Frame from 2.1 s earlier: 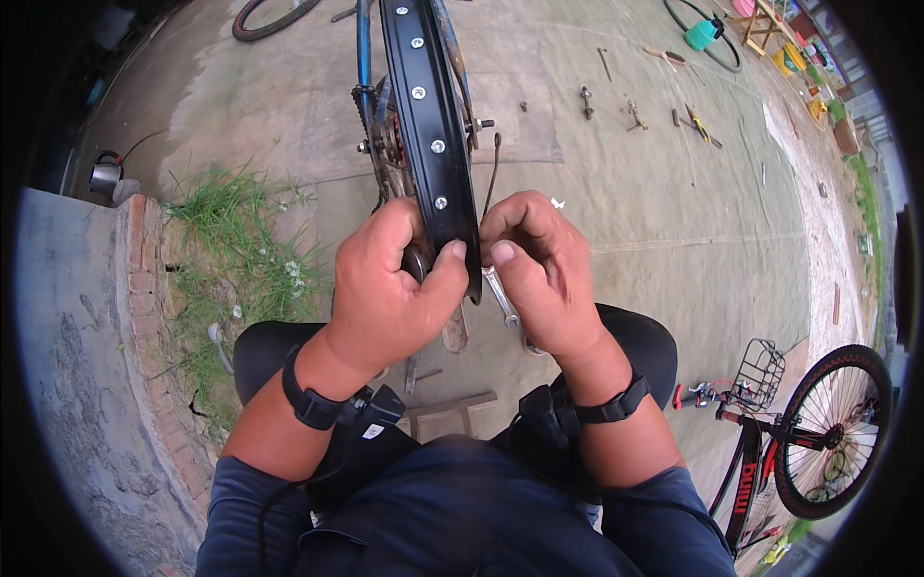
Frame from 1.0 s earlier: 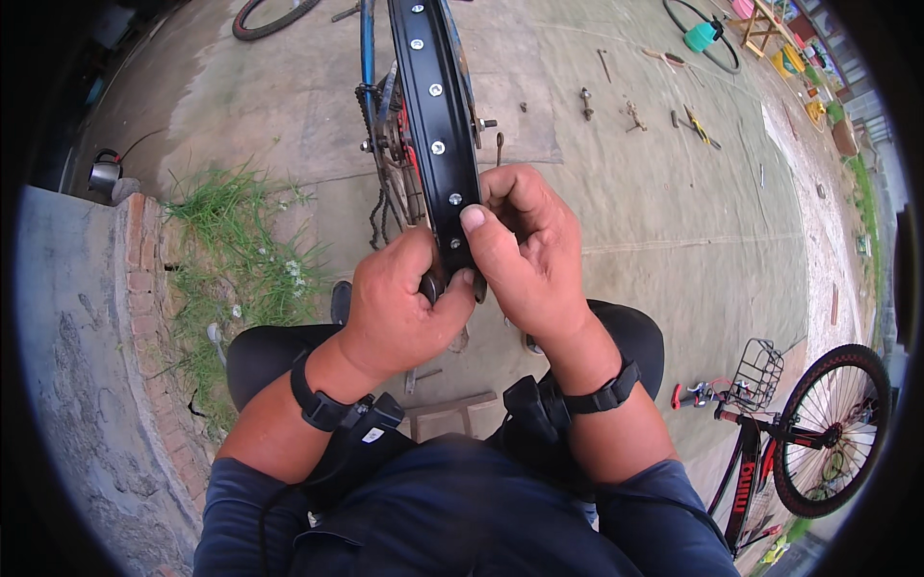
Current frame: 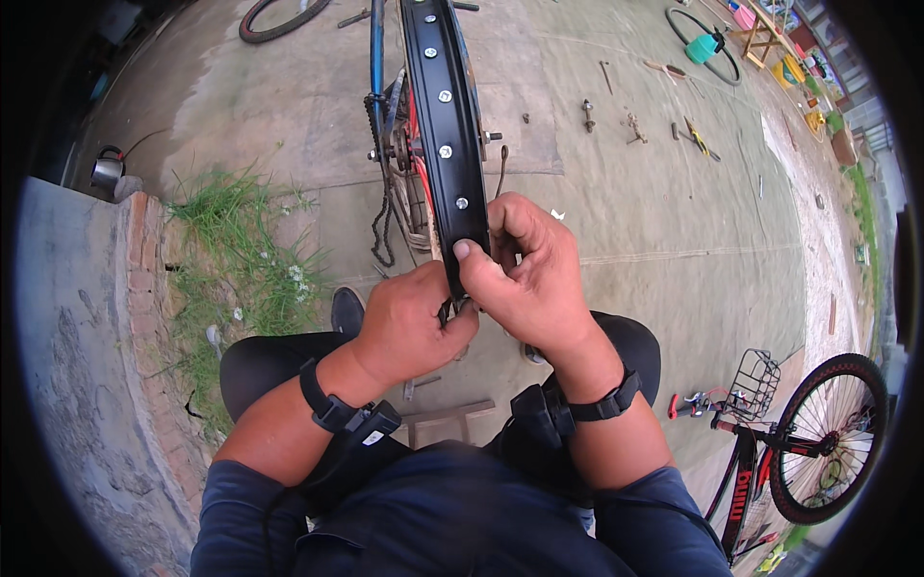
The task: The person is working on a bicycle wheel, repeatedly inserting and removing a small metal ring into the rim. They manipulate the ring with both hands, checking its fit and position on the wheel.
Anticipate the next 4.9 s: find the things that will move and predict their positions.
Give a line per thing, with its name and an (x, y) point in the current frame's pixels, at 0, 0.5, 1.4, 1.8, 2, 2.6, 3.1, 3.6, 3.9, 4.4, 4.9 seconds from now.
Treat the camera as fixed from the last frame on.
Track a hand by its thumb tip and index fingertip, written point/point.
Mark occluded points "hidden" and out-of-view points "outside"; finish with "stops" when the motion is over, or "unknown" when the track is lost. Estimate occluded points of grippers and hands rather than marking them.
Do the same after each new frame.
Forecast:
small notched metal ring (spoke wrench): (445, 310) (447, 316) (420, 276) (406, 257) (413, 257) (444, 270) (445, 282) (442, 272) (432, 265) stops
left hand: (471, 305)/(464, 289) (471, 314)/(457, 300) (437, 322)/(435, 288) (416, 271)/(427, 234) (423, 270)/(432, 237) (429, 265)/(449, 275) (424, 260)/(453, 278) (414, 257)/(445, 256) (405, 253)/(436, 244) (407, 254)/(434, 247) (424, 266)/(440, 257)
right hand: (462, 249)/(489, 247) (457, 214)/(488, 223) (474, 254)/(507, 265) (486, 286)/(503, 288) (492, 300)/(488, 286) (497, 309)/(491, 287) (496, 311)/(492, 291) (498, 305)/(490, 286) stops

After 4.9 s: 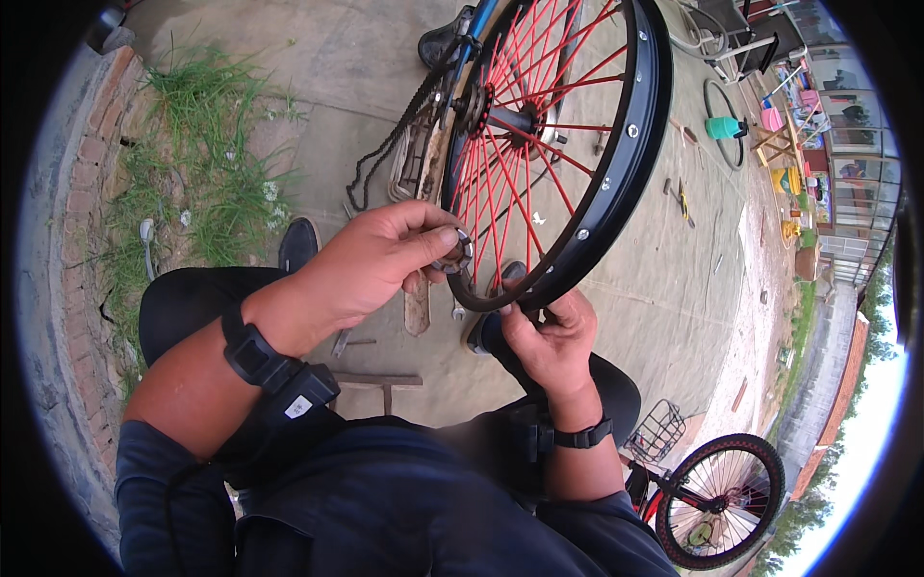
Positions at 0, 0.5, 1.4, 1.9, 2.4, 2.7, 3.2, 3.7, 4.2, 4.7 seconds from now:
small notched metal ring (spoke wrench): (453, 250) (478, 271) (490, 270) stops
left hand: (449, 242)/(462, 236) (472, 295)/(492, 252) (473, 290)/(504, 254) (476, 291)/(505, 257) (489, 282)/(513, 268) (494, 277)/(509, 263) (500, 275)/(501, 261) (518, 266)/(498, 269) (520, 267)/(517, 260) (492, 253)/(500, 265)
right hand: (503, 303)/(505, 281) (505, 303)/(507, 285) (499, 303)/(512, 273) (500, 306)/(510, 273) (501, 308)/(512, 266) (501, 308)/(515, 263) (501, 305)/(516, 266) (495, 303)/(513, 282) (492, 303)/(516, 274) (489, 304)/(511, 289)

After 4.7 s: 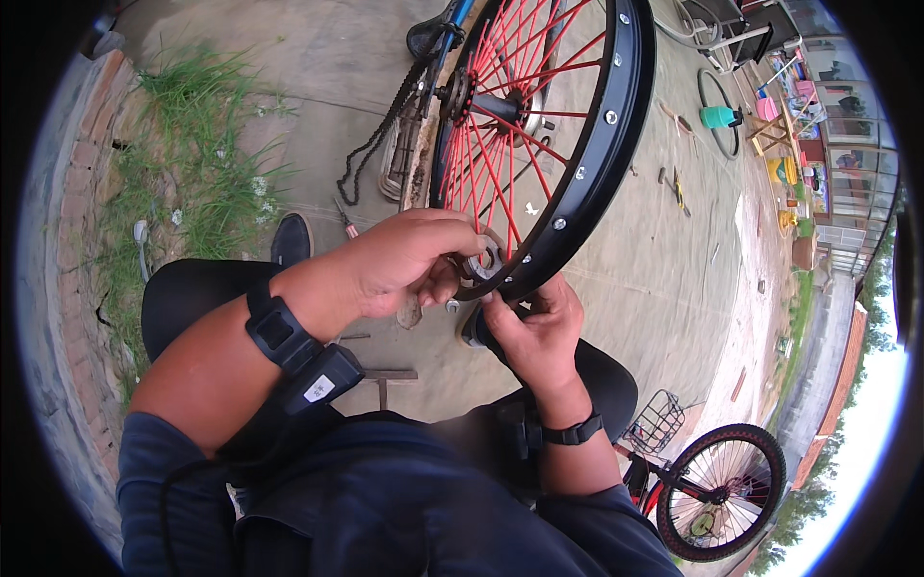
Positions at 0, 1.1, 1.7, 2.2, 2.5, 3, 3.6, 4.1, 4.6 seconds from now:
left hand: (480, 241)/(488, 253) (503, 235)/(475, 265) (504, 235)/(474, 256) (475, 245)/(494, 247) (470, 261)/(502, 246) (472, 263)/(496, 246) (476, 254)/(490, 241) (501, 251)/(483, 249) (504, 245)/(485, 258)
right hand: (479, 293)/(501, 278) (478, 293)/(503, 262) (478, 292)/(503, 258) (480, 293)/(500, 273) (481, 291)/(504, 271) (483, 291)/(506, 272) (483, 289)/(498, 280) (483, 295)/(484, 281) (491, 293)/(490, 285)

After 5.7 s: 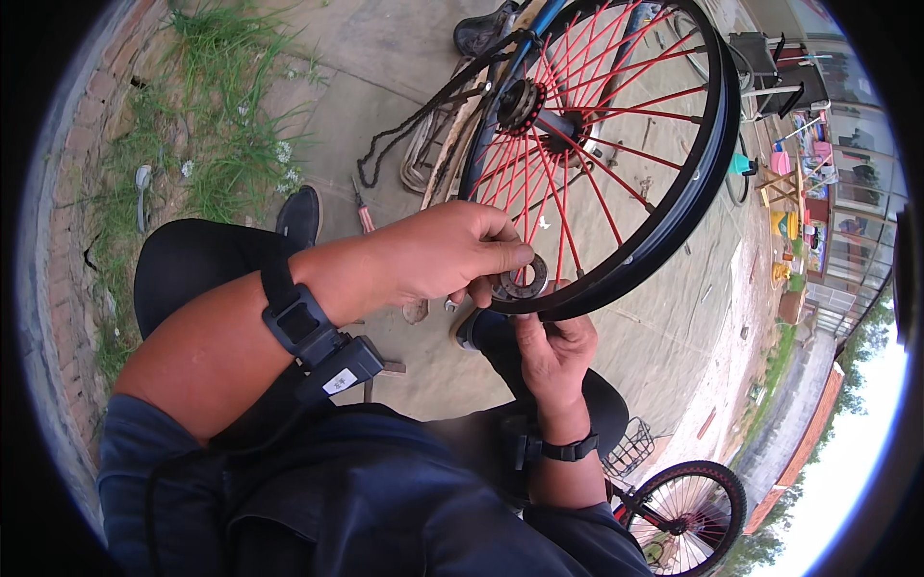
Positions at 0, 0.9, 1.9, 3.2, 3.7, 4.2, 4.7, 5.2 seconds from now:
small notched metal ring (spoke wrench): (523, 274) (517, 273) (524, 178) (641, 149) (633, 173) (579, 225) (515, 270) (508, 271)
left hand: (528, 256)/(520, 270) (523, 272)/(515, 271) (518, 175)/(512, 177) (640, 142)/(647, 142) (633, 163)/(634, 168) (581, 221)/(590, 210) (521, 266)/(510, 242) (511, 269)/(497, 240)
right hand: (515, 306)/(517, 298) (507, 309)/(514, 296) (505, 311)/(508, 300) (497, 308)/(497, 298) (490, 308)/(488, 294) (544, 338)/(561, 288) (521, 320)/(543, 292) (525, 313)/(532, 295)

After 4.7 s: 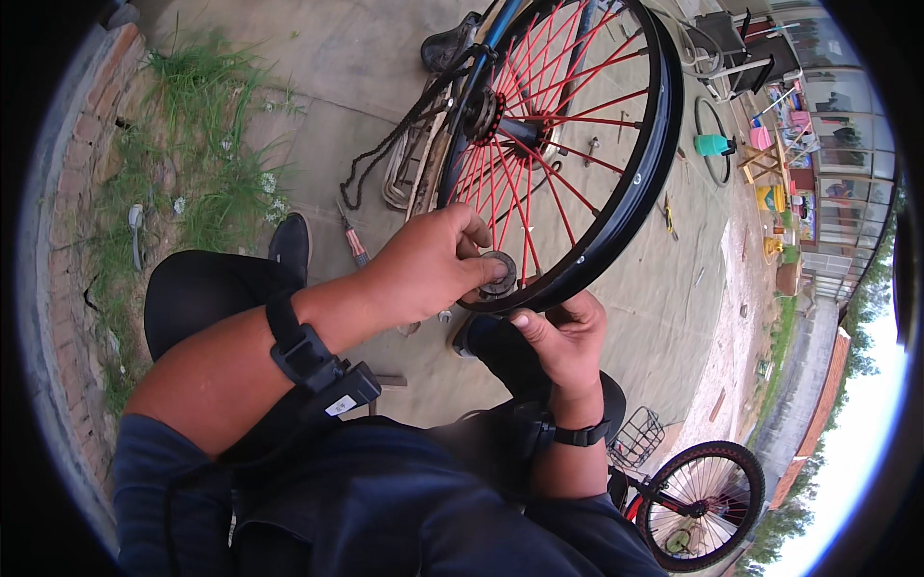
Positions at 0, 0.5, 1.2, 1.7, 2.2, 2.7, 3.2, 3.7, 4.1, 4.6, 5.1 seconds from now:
left hand: (498, 268)/(486, 246) (490, 272)/(475, 246) (485, 261)/(480, 270) (483, 264)/(483, 276) (491, 270)/(469, 274) (491, 266)/(467, 270) (481, 269)/(480, 275) (493, 272)/(471, 266) (487, 270)/(463, 263) (474, 286)/(474, 272) (466, 285)/(465, 272)
right hand: (503, 318)/(523, 290) (508, 313)/(513, 294) (511, 307)/(509, 296) (496, 313)/(492, 292) (496, 314)/(491, 303) (498, 309)/(506, 281) (495, 312)/(505, 269) (492, 309)/(513, 249) (495, 311)/(516, 258) stops

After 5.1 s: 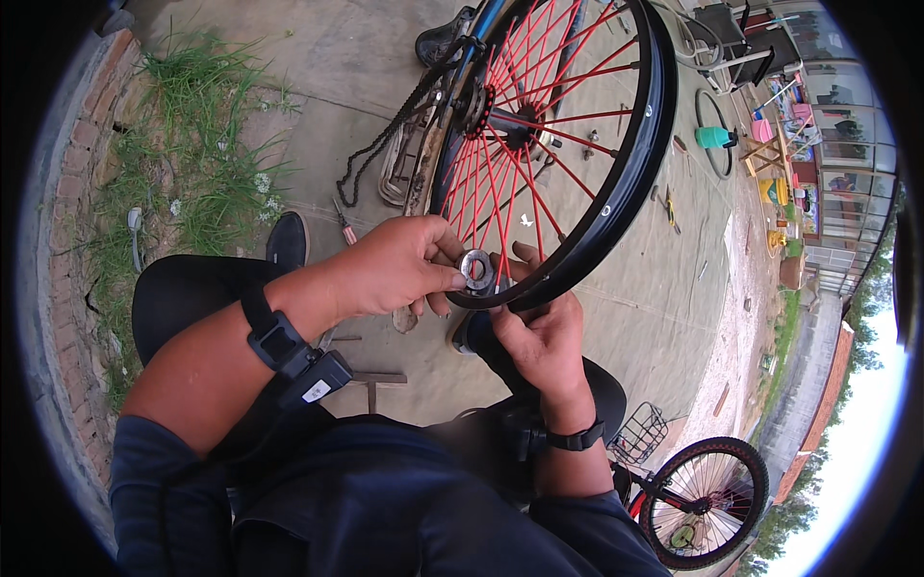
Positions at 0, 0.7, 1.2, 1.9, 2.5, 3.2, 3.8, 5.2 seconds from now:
small notched metal ring (spoke wrench): (475, 270) (470, 270) (472, 270) (468, 267) (452, 230) (481, 222) (483, 263) (490, 264)
left hand: (459, 281)/(459, 267) (471, 274)/(462, 248) (475, 276)/(467, 256) (474, 272)/(457, 250) (455, 224)/(442, 231) (471, 222)/(510, 205) (479, 265)/(528, 248) (485, 289)/(508, 254)
right hand: (488, 308)/(513, 251) (481, 308)/(491, 250) (479, 308)/(498, 244) (478, 308)/(493, 247) (487, 306)/(496, 259) (468, 306)/(477, 289) (519, 308)/(519, 272) (510, 297)/(516, 283)

